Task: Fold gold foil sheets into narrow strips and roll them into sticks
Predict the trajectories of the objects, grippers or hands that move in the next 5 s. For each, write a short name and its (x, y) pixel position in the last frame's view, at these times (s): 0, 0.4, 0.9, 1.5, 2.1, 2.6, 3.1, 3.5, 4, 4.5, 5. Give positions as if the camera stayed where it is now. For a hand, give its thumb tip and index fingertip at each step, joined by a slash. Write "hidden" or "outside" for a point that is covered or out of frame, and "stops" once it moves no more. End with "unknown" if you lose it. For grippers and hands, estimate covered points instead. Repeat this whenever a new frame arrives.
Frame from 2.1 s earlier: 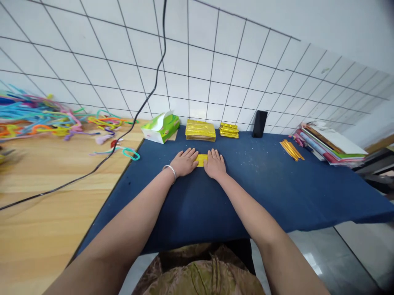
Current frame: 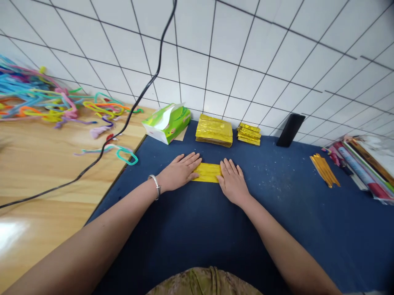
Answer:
left hand: (198, 173)/(204, 160) (196, 169)/(200, 158) (197, 168)/(199, 162) (195, 163)/(201, 154) (195, 165)/(201, 159) (192, 176)/(197, 176) (188, 186)/(191, 185) (190, 180)/(189, 178) (188, 180)/(189, 175) (193, 184)/(201, 181) (205, 195)/(205, 179)
right hand: (221, 176)/(222, 162) (224, 173)/(225, 161) (225, 174)/(230, 157) (230, 169)/(225, 166) (228, 171)/(222, 168) (230, 180)/(224, 181) (221, 191)/(218, 192) (222, 184)/(220, 186) (221, 184)/(222, 185) (223, 179)/(222, 178) (221, 182)/(215, 174)

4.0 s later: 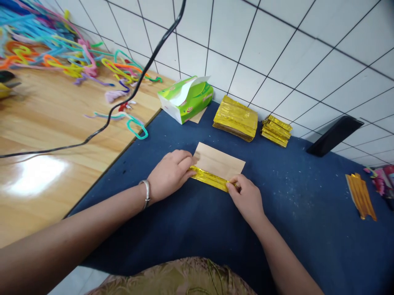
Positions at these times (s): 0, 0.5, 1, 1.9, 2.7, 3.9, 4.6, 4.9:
gold foil sheet with tan paper backing: (217, 168) (221, 162) (222, 161) (222, 161) (220, 163) (219, 164) (219, 165) (222, 166)
left hand: (195, 172)/(197, 165) (200, 178)/(209, 176) (211, 193)/(214, 175) (199, 195)/(205, 173) (200, 189)/(209, 176) (204, 196)/(211, 178) (206, 199)/(212, 180) (208, 191)/(210, 177)
right hand: (231, 185)/(231, 185) (235, 180)/(233, 178) (232, 184)/(227, 172) (215, 202)/(222, 178) (218, 203)/(224, 179) unknown

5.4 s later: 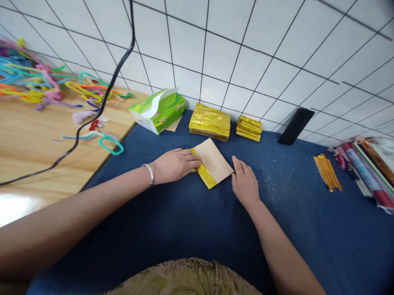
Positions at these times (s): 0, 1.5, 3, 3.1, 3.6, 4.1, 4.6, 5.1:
gold foil sheet with tan paper backing: (211, 162) (199, 159) (198, 156) (198, 157) (200, 166) (202, 174) (198, 166) (198, 165)
left hand: (197, 170)/(202, 166) (187, 168)/(195, 158) (185, 164)/(192, 160) (185, 164)/(191, 159) (190, 178)/(194, 177) (193, 182)/(205, 174) (192, 179)/(200, 168) (193, 180)/(200, 167)
right hand: (236, 173)/(234, 158) (219, 167)/(216, 166) (215, 158)/(210, 153) (215, 158)/(210, 153) (217, 156)/(212, 153) (212, 158)/(207, 153) (208, 173)/(207, 160) (195, 182)/(199, 162)

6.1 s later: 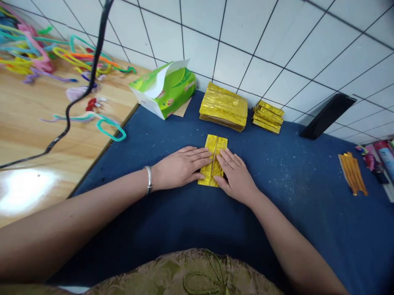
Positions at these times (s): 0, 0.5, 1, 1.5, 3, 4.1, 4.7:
left hand: (205, 178)/(214, 161) (205, 177)/(218, 165) (205, 178)/(219, 165) (203, 195)/(218, 165) (206, 170)/(209, 170) (205, 170)/(208, 167) (205, 172)/(212, 172)
right hand: (217, 177)/(217, 155) (218, 178)/(218, 156) (230, 181)/(218, 162) (227, 179)/(217, 170) (224, 172)/(227, 176) (226, 174)/(228, 171) (227, 173)/(223, 173)

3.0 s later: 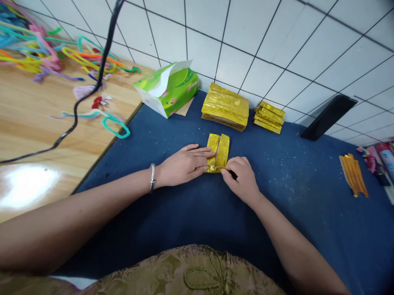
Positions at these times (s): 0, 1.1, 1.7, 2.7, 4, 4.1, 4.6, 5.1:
gold foil sheet with tan paper backing: (217, 154) (217, 155) (217, 154) (216, 155) (229, 166) (228, 167) (220, 169) (214, 170)
left hand: (207, 168)/(210, 168) (206, 168)/(209, 165) (206, 170)/(213, 170) (204, 188)/(213, 178) (214, 180)/(213, 169) (214, 179)/(213, 169) (201, 160)/(213, 156) (200, 159)/(213, 154)
right hand: (225, 170)/(227, 175) (226, 172)/(228, 169) (228, 171)/(223, 171) (224, 185)/(222, 181) (247, 161)/(239, 153) (246, 160)/(239, 153) (243, 165)/(238, 167) (231, 174)/(224, 161)

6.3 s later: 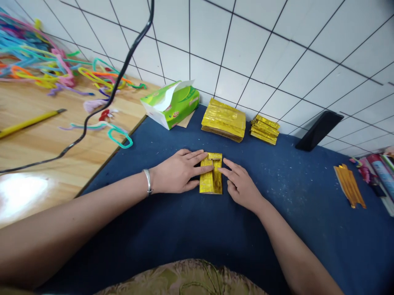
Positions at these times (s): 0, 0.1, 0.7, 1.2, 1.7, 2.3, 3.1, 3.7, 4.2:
left hand: (201, 183)/(214, 168) (202, 179)/(215, 168) (201, 181)/(213, 169) (202, 188)/(205, 187) (203, 183)/(201, 185) (201, 181)/(198, 184) (199, 184)/(210, 185) (195, 202)/(207, 194) (187, 202)/(198, 199)
right hand: (231, 181)/(220, 169) (232, 183)/(219, 170) (224, 186)/(220, 184) (222, 189)/(219, 187) (221, 185)/(221, 188) (220, 185)/(223, 188) (221, 185)/(222, 182) (206, 210)/(207, 190) (210, 210)/(211, 190)

